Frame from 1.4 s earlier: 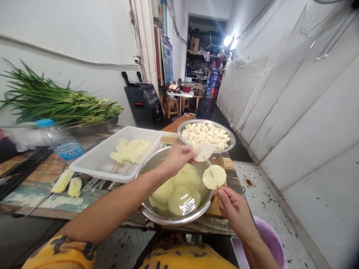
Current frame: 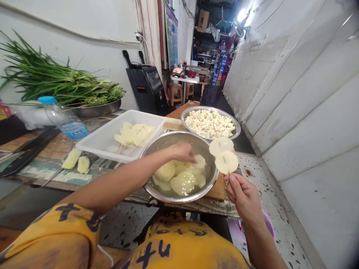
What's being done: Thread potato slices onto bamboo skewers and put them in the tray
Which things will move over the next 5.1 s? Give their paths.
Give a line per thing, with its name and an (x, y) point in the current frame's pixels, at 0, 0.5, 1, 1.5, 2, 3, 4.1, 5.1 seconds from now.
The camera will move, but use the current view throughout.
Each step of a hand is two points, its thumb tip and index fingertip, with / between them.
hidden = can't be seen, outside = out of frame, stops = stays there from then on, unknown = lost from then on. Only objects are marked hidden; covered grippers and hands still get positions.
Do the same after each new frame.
bamboo skewer with potato slice: (226, 162) (223, 164) (217, 173) (214, 172) (216, 171) (217, 169) (219, 171) (219, 169)
pale potato slice: (220, 146) (217, 149) (209, 159) (206, 159) (208, 158) (209, 155) (211, 157) (211, 154)
potato slice: (199, 161) (196, 150) (193, 137) (195, 134) (197, 133) (201, 134) (200, 134) (203, 135)
left hand: (197, 164)/(192, 161) (180, 174)/(181, 171) (195, 139)/(194, 137) (197, 133)/(194, 135) (197, 135)/(195, 137) (195, 133)/(198, 134) (196, 132)/(197, 134) (201, 133)/(201, 134)
right hand: (230, 177)/(225, 179) (227, 178)/(222, 181) (222, 186)/(218, 191) (220, 184)/(215, 191) (221, 182)/(216, 188) (222, 182)/(217, 187) (225, 185)/(218, 187) (226, 181)/(220, 186)

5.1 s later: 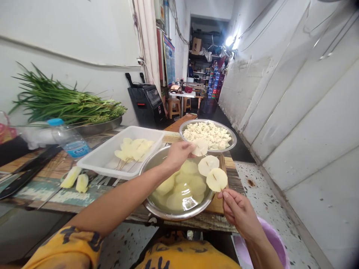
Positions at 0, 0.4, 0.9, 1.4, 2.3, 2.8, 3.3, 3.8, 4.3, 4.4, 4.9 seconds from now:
bamboo skewer with potato slice: (217, 180) (217, 181) (219, 184) (216, 181) (207, 164) (139, 120) (135, 135) (132, 150) stops
pale potato slice: (208, 165) (210, 165) (210, 168) (209, 166) (201, 151) (138, 131) hidden hidden hidden hidden hidden
potato slice: (200, 147) (202, 146) (201, 149) (202, 148) (194, 140) (135, 137) hidden hidden hidden hidden hidden
bamboo skewer: hidden hidden hidden hidden hidden hidden hidden hidden (234, 168) (236, 166) (210, 173)
potato slice: hidden hidden hidden hidden hidden hidden hidden hidden (200, 163) (198, 160) (197, 148)
left hand: (198, 145)/(198, 147) (197, 146)/(199, 147) (197, 145)/(198, 146) (198, 147)/(199, 149) (200, 148)/(200, 151) (141, 129)/(140, 128) unknown
right hand: (224, 192)/(219, 198) (225, 194)/(219, 200) (222, 201)/(218, 202) (222, 194)/(218, 201) (216, 185)/(211, 185) (233, 184)/(228, 184) (228, 175)/(229, 174) unknown

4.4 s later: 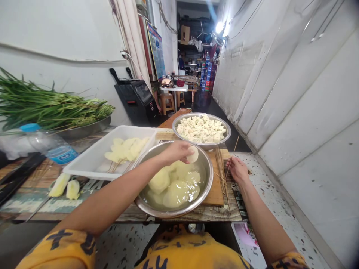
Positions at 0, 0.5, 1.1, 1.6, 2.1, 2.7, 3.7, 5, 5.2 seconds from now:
bamboo skewer: (232, 157) (204, 167) (203, 165) (204, 164) (205, 166) (207, 167) (207, 167) (215, 166) (215, 171)
potato slice: (192, 155) (190, 143) (191, 140) (194, 143) (188, 142) (194, 144) (195, 144) (214, 162) (214, 168)
left hand: (198, 152)/(195, 153) (190, 142)/(188, 143) (191, 141)/(186, 143) (196, 145)/(192, 145) (194, 142)/(194, 143) (193, 142)/(191, 143) (196, 143)/(194, 145) (190, 186)/(194, 179) (192, 172)/(190, 170)
right hand: (232, 155)/(229, 154) (212, 176)/(208, 173) (208, 176)/(203, 174) (207, 171)/(202, 171) (211, 171)/(208, 175) (212, 180)/(208, 176) (212, 174)/(208, 178) (220, 175)/(215, 176) (220, 181)/(215, 181)

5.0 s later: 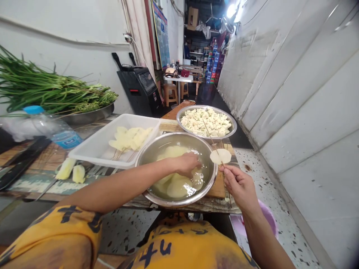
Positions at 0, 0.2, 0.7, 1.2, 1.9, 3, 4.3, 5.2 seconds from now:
bamboo skewer: (220, 160) (220, 165) (215, 172) (216, 171) (218, 168) (216, 171) (215, 162) (222, 159)
potato slice: (220, 156) (220, 162) (216, 171) (216, 169) (218, 167) (216, 170) (215, 161) (224, 160)
potato slice: hidden (198, 163) (191, 135) (194, 134) (197, 135) (196, 134) (206, 145) (219, 150)
left hand: (193, 178)/(198, 171) (197, 165)/(194, 163) (194, 135)/(191, 137) (196, 135)/(193, 138) (198, 136)/(196, 136) (196, 132)/(193, 134) (206, 144)/(204, 147) (201, 156)/(199, 157)
right hand: (225, 170)/(220, 170) (225, 175)/(219, 175) (222, 183)/(216, 182) (222, 182)/(216, 183) (226, 181)/(219, 179) (225, 181)/(220, 184) (221, 174)/(215, 173) (228, 174)/(222, 174)

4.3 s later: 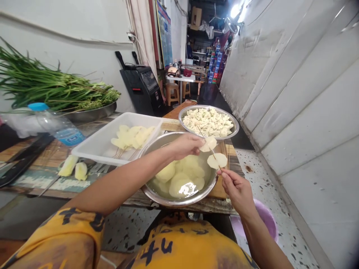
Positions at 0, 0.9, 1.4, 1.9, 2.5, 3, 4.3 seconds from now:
bamboo skewer: (217, 161) (224, 159) (217, 168) (217, 167) (217, 166) (218, 165) (216, 151)
potato slice: (217, 161) (226, 160) (219, 169) (218, 169) (219, 168) (220, 167) (217, 150)
potato slice: (208, 144) (221, 150) (212, 160) (212, 160) (213, 159) (214, 158) (211, 134)
potato slice: hidden (201, 157) (196, 133) (195, 131) (198, 133) (199, 134) (204, 125)
left hand: (208, 143)/(206, 146) (202, 156)/(200, 157) (196, 133)/(193, 135) (195, 131)/(194, 134) (196, 132)/(196, 133) (196, 135)/(197, 135) (211, 139)/(212, 144)
right hand: (222, 174)/(216, 173) (230, 174)/(224, 174) (225, 181)/(219, 181) (225, 181)/(219, 180) (227, 182)/(219, 179) (226, 180)/(219, 177) (221, 165)/(214, 164)

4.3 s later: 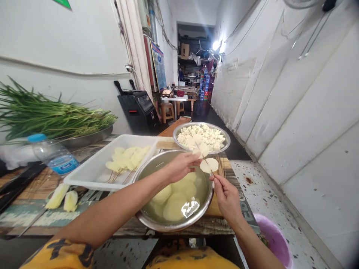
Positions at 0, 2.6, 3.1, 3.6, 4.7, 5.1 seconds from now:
bamboo skewer: (209, 166) hidden (217, 166) (216, 168) (210, 178) (210, 178)
potato slice: (209, 165) hidden (219, 171) (219, 172) (214, 183) (215, 183)
potato slice: (202, 150) hidden (212, 158) (212, 160) (204, 172) (204, 173)
potato slice: (195, 143) hidden (207, 150) (205, 151) (196, 165) (197, 165)
potato slice: hidden hidden (191, 177) (182, 171) (180, 155) (180, 147)
left hand: (202, 156)/(204, 160) (196, 174)/(196, 170) (188, 185)/(188, 180) (185, 170)/(185, 172) (184, 156)/(185, 155) (181, 149)/(180, 146)

